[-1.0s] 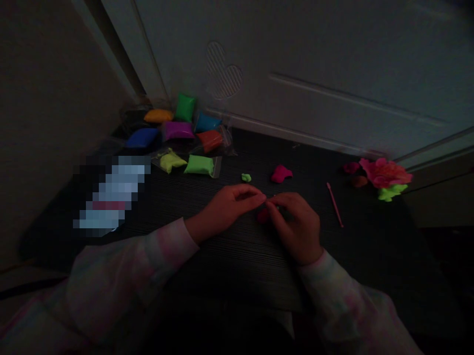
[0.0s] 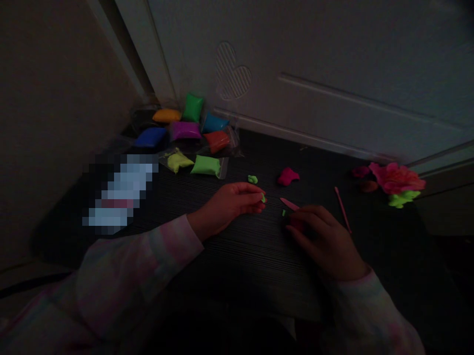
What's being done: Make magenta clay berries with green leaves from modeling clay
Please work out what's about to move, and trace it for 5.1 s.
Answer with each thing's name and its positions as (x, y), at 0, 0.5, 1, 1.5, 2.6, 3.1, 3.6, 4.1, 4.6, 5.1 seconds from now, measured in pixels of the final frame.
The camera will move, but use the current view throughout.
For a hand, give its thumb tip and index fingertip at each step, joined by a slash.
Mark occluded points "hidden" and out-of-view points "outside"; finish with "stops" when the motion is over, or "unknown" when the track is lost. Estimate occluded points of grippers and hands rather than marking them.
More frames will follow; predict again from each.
round magenta clay berry: (295, 225) (289, 202) (347, 85) (369, 80) (372, 64) (384, 66) hidden hidden hidden hidden
light green clay leaf: (263, 198) (259, 183) hidden hidden (375, 19) (377, 21) hidden hidden hidden hidden
left hand: (264, 197)/(264, 196) (262, 182)/(260, 179) unknown
right hand: (289, 228)/(286, 218) (293, 207)/(290, 194) (322, 110)/(355, 62) (331, 113)/(391, 40) (391, 69)/(369, 67) unknown

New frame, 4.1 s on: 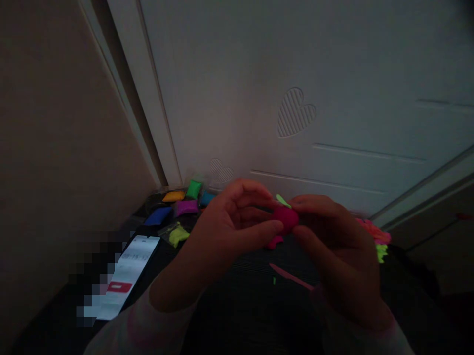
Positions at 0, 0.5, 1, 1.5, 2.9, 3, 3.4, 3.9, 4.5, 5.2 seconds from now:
round magenta clay berry: (285, 219) (286, 218) (286, 217) (286, 218) (294, 235) (295, 228) (279, 210) (257, 272) (254, 277) (255, 273)
light green clay leaf: (282, 200) (286, 200) (286, 199) (286, 200) (298, 224) (298, 214) (272, 191) (257, 260) (256, 266) (255, 261)
tiny light green clay piece: (275, 281) (275, 281) (275, 281) (275, 281) (275, 281) (275, 281) (275, 281) (275, 281) (275, 281) (272, 299)
left hand: (287, 228)/(274, 203) (289, 227)/(284, 205) (288, 227)/(284, 202) (289, 229)/(284, 204) (285, 250)/(303, 226) (287, 245)/(297, 213) (279, 215)/(272, 192) (259, 277)/(256, 261) (255, 280)/(254, 275) (256, 276)/(253, 270)
right hand: (293, 230)/(294, 210) (289, 230)/(291, 210) (291, 231)/(293, 207) (289, 230)/(289, 210) (295, 252)/(301, 233) (294, 248)/(311, 222) (330, 205)/(327, 188) (297, 246)/(291, 236) (277, 287)/(274, 281) (279, 307)/(276, 308)

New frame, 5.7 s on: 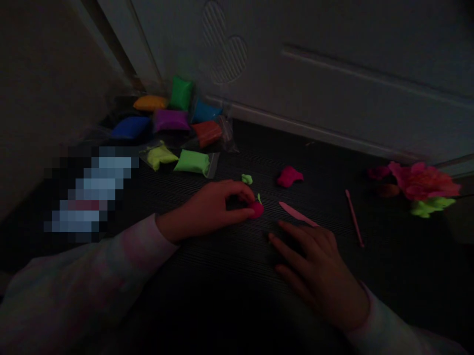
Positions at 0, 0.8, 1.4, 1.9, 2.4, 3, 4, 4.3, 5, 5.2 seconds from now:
tiny light green clay piece: (272, 240) (270, 241) hidden hidden hidden hidden (302, 237) (308, 235) (264, 253) (264, 253)
right hand: (280, 263)/(269, 238) (274, 250)/(277, 248) (273, 265)/(264, 239) (274, 269)/(265, 239) (276, 270)/(268, 239) (275, 268)/(268, 239) (304, 247)/(292, 231) (314, 237)/(301, 235) (284, 254)/(276, 244) (273, 258)/(266, 246)

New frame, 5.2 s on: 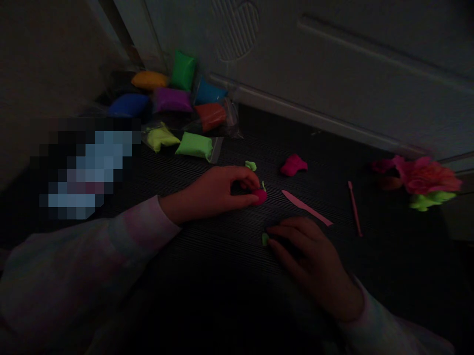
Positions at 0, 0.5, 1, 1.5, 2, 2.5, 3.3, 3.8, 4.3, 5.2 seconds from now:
round magenta clay berry: (260, 196) (261, 197) (261, 196) (262, 195) (262, 195) (263, 195) (274, 203) (273, 203) (269, 198) (260, 195)
light green clay leaf: (263, 185) (265, 186) (266, 185) (267, 184) (268, 184) (268, 184) (277, 191) (276, 191) (272, 187) (262, 184)
tiny light green clay piece: (265, 239) (266, 240) (266, 239) (267, 239) (266, 239) (266, 239) (289, 194) (286, 195) (285, 196) (269, 218)
left hand: (263, 201)/(260, 191) (262, 200)/(261, 191) (262, 202)/(261, 191) (262, 200)/(261, 190) (263, 201)/(262, 190) (263, 201)/(262, 190) (276, 212)/(270, 197) (275, 212)/(269, 198) (270, 207)/(266, 194) (259, 200)/(264, 180)
right hand: (274, 243)/(267, 232) (271, 245)/(263, 238) (274, 238)/(265, 228) (273, 234)/(266, 234) (272, 233)/(265, 233) (271, 232)/(263, 233) (293, 195)/(300, 186) (291, 193)/(296, 184) (290, 194)/(287, 184) (269, 224)/(263, 215)

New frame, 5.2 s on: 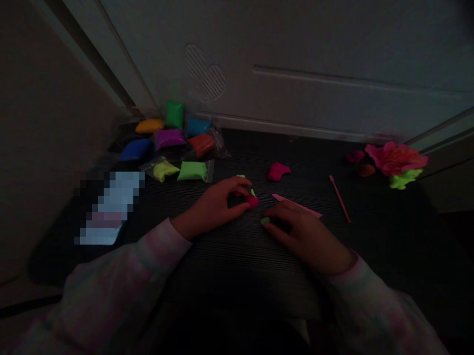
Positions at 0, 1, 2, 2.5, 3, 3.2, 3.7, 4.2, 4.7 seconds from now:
round magenta clay berry: (253, 202) (247, 187) (241, 178) stops
light green clay leaf: (253, 192) (246, 177) (238, 168) stops
tiny light green clay piece: (265, 221) hidden hidden hidden (272, 228) (270, 225) hidden hidden hidden
left hand: (252, 206)/(254, 189) (242, 192)/(240, 173) (235, 180)/(236, 169) stops
right hand: (266, 226)/(260, 219) (267, 223)/(258, 217) (272, 215)/(261, 210) (269, 219)/(257, 212) (260, 234)/(265, 231) (263, 230)/(263, 231) (258, 234)/(264, 239) (268, 233)/(259, 219) (275, 250)/(265, 222)

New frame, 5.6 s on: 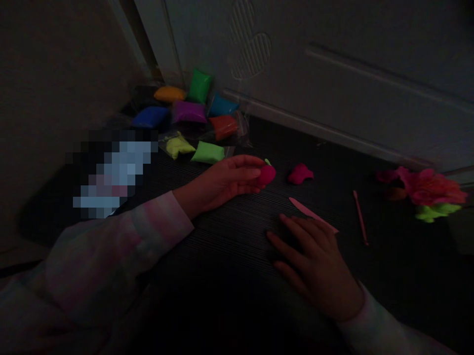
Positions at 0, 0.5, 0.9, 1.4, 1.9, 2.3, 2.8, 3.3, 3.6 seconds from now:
right hand: (276, 259)/(268, 235) (270, 265)/(262, 232) (281, 256)/(274, 224) (273, 242)/(269, 224) (273, 234)/(268, 228) (273, 234)/(269, 222) (273, 234)/(269, 226) (273, 238)/(271, 223) (274, 249)/(266, 223)

